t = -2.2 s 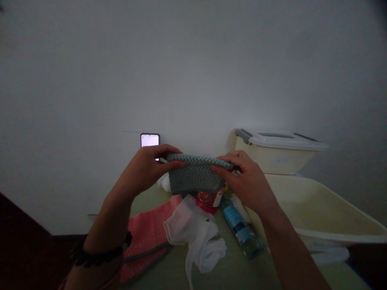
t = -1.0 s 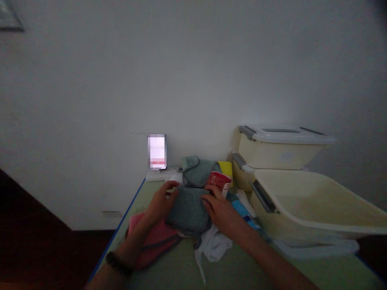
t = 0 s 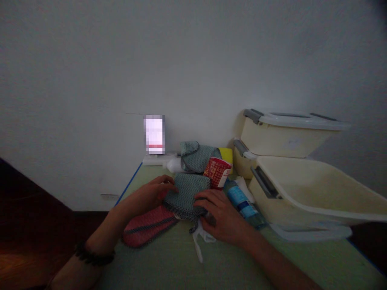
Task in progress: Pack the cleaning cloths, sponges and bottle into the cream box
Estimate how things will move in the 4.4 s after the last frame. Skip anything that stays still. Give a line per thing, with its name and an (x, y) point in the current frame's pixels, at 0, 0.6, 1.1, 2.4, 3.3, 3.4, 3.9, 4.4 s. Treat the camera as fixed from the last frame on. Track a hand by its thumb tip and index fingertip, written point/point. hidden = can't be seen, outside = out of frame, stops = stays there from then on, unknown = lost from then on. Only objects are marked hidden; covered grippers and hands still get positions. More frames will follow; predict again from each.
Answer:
green woven cloth with checkered trim: (188, 194) (196, 199) (190, 204) (193, 209) (190, 194) (189, 192) (189, 199) (192, 203)
left hand: (165, 198)/(179, 194) (178, 190)/(187, 184) (177, 180)/(174, 178) (173, 185)/(170, 185) (183, 193)/(182, 177) (190, 201)/(188, 185) (175, 216)/(186, 195) (183, 207)/(192, 186)
right hand: (205, 217)/(194, 208) (208, 197)/(204, 195) (200, 189)/(209, 172) (212, 188)/(211, 188) (200, 153)/(206, 149) (206, 146)/(209, 143) (222, 151)/(219, 148) (216, 161)/(216, 156)

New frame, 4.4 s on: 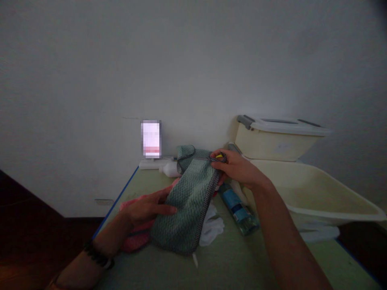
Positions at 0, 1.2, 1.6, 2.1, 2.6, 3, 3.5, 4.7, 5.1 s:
green woven cloth with checkered trim: (187, 206) (185, 210) (197, 205) (199, 198) (187, 212) (173, 220) (174, 221) (177, 221) (182, 225)
left hand: (178, 210)/(187, 190) (182, 196)/(183, 175) (188, 207)/(195, 196) (199, 244)/(208, 215) (170, 196)/(174, 194) (168, 195)/(171, 196) (175, 197)/(173, 202) (177, 196)/(177, 197) (181, 195)/(182, 195)
right hand: (210, 165)/(210, 160) (205, 174)/(205, 181) (207, 174)/(207, 174) (210, 171)/(207, 168) (202, 182)/(198, 175) (173, 234)/(166, 226) (183, 250)/(176, 243) (187, 249)/(180, 250) (194, 204)/(190, 197)

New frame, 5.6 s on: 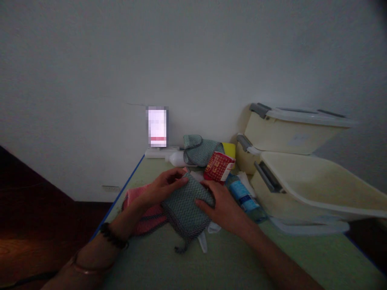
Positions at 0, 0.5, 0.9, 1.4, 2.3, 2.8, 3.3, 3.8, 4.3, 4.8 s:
green woven cloth with checkered trim: (188, 208) (197, 193) (200, 199) (189, 194) (187, 193) (187, 194) (187, 194) (195, 188) (220, 141) (234, 142)
left hand: (188, 180)/(188, 182) (182, 170)/(184, 173) (187, 171)/(196, 179) (184, 177)/(186, 179) (177, 188)/(183, 179) (176, 172)/(178, 170) (178, 186)/(182, 178) (188, 178)/(183, 176) (214, 116)/(205, 113) (233, 134)/(233, 129)
right hand: (198, 201)/(199, 185) (209, 181)/(210, 175) (211, 179)/(212, 177) (196, 212)/(195, 199) (199, 213)/(197, 206) (201, 203)/(200, 206) (199, 215)/(199, 215) (207, 188)/(210, 167) (239, 124)/(238, 121) (241, 133)/(238, 129)

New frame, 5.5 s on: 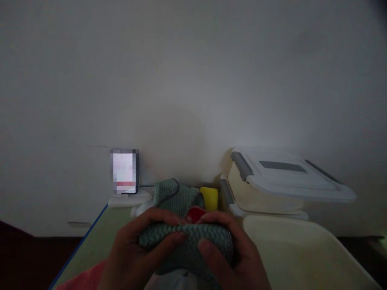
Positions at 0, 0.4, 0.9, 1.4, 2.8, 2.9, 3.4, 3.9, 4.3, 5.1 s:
green woven cloth with checkered trim: (186, 246) (196, 282) outside (209, 278) outside outside (194, 262) (188, 258) (195, 282) outside
left hand: (181, 233)/(177, 232) (184, 260)/(176, 237) (188, 264)/(187, 250) (193, 284)/(197, 256) (141, 287)/(157, 249) (138, 289)/(150, 268) (164, 270)/(148, 257) outside/(190, 256) outside outside/(198, 269)
right hand: (202, 242)/(202, 222) (211, 271)/(211, 254) (208, 279)/(207, 254) (236, 244)/(232, 223) (252, 268)/(237, 269) outside (227, 265)/(227, 236) (202, 274)/(206, 230) (244, 237)/(235, 233) (222, 289)/(221, 285)

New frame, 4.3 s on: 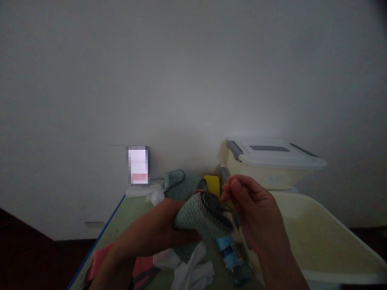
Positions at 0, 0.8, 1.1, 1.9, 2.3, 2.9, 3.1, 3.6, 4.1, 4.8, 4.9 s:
green woven cloth with checkered trim: (201, 214) (190, 211) (191, 216) (192, 222) (189, 219) (190, 214) (192, 211) (194, 217) (197, 219) (190, 225) (191, 224)
left hand: (198, 239)/(205, 231) (199, 221)/(202, 205) (197, 218)/(204, 206) (202, 221)/(207, 213) (198, 218)/(205, 209) (192, 212)/(203, 204) (191, 217)/(203, 203) (200, 229)/(203, 211) (196, 222)/(203, 211) (200, 221)/(198, 222) (200, 221)/(198, 223)
right hand: (230, 180)/(225, 182) (216, 203)/(215, 199) (219, 214)/(221, 203) (210, 228)/(208, 223) (208, 230)/(199, 217) (204, 234)/(195, 215) (210, 219)/(196, 213) (217, 214)/(207, 208) (211, 212)/(209, 215) (204, 230)/(197, 200) (205, 223)/(198, 204)

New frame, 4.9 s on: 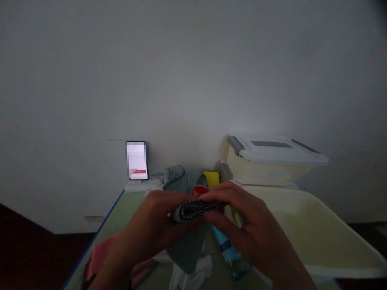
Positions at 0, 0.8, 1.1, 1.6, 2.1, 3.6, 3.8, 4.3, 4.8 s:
green woven cloth with checkered trim: (192, 220) (207, 203) (210, 200) (264, 203) (275, 228) hidden hidden (264, 235) (264, 235)
green woven cloth with checkered trim: (182, 179) (182, 179) (182, 179) (182, 179) (182, 179) (182, 179) (182, 179) (182, 179) (193, 235)
left hand: (202, 218)/(199, 219) (207, 248)/(205, 232) (209, 242)/(207, 238) (256, 238)/(248, 230) (257, 229)/(262, 220) (210, 215)/(212, 209) (175, 199)/(174, 196) (173, 189)/(173, 185) (194, 214)/(194, 185)
right hand: (207, 219)/(200, 201) (216, 190)/(213, 184) (221, 189)/(213, 188) (280, 191)/(271, 187) (265, 209)/(257, 208) (254, 204)/(253, 210) (219, 204)/(215, 206) (197, 216)/(199, 195) (208, 229)/(202, 208)

